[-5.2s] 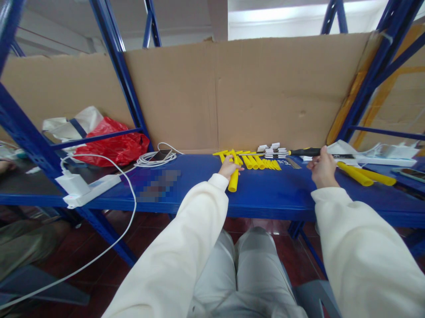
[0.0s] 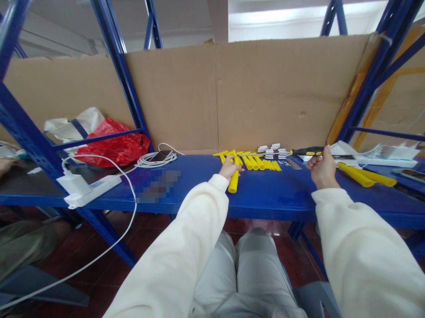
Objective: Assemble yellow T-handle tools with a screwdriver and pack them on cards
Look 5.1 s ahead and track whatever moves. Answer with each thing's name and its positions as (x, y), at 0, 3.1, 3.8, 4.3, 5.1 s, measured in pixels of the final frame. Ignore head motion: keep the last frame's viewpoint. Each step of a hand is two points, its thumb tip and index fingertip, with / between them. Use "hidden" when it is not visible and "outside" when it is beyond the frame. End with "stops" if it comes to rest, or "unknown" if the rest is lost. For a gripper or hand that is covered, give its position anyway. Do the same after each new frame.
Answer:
left hand: (245, 166)/(236, 154) (237, 165)/(232, 158) stops

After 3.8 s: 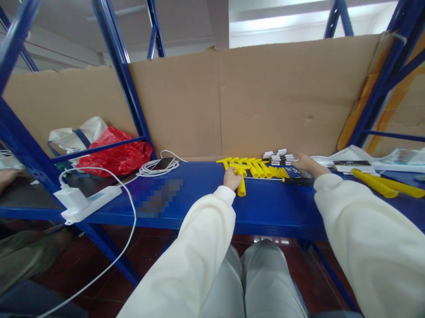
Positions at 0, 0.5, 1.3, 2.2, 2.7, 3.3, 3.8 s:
black and white packaging card: (276, 153) (276, 153) (274, 153) (274, 157) (276, 152) (293, 133) hidden
right hand: (292, 164)/(289, 158) (282, 156)/(287, 151) (276, 150)/(281, 150) (281, 156)/(288, 152) (280, 158)/(289, 153) (291, 143)/(299, 142) unknown

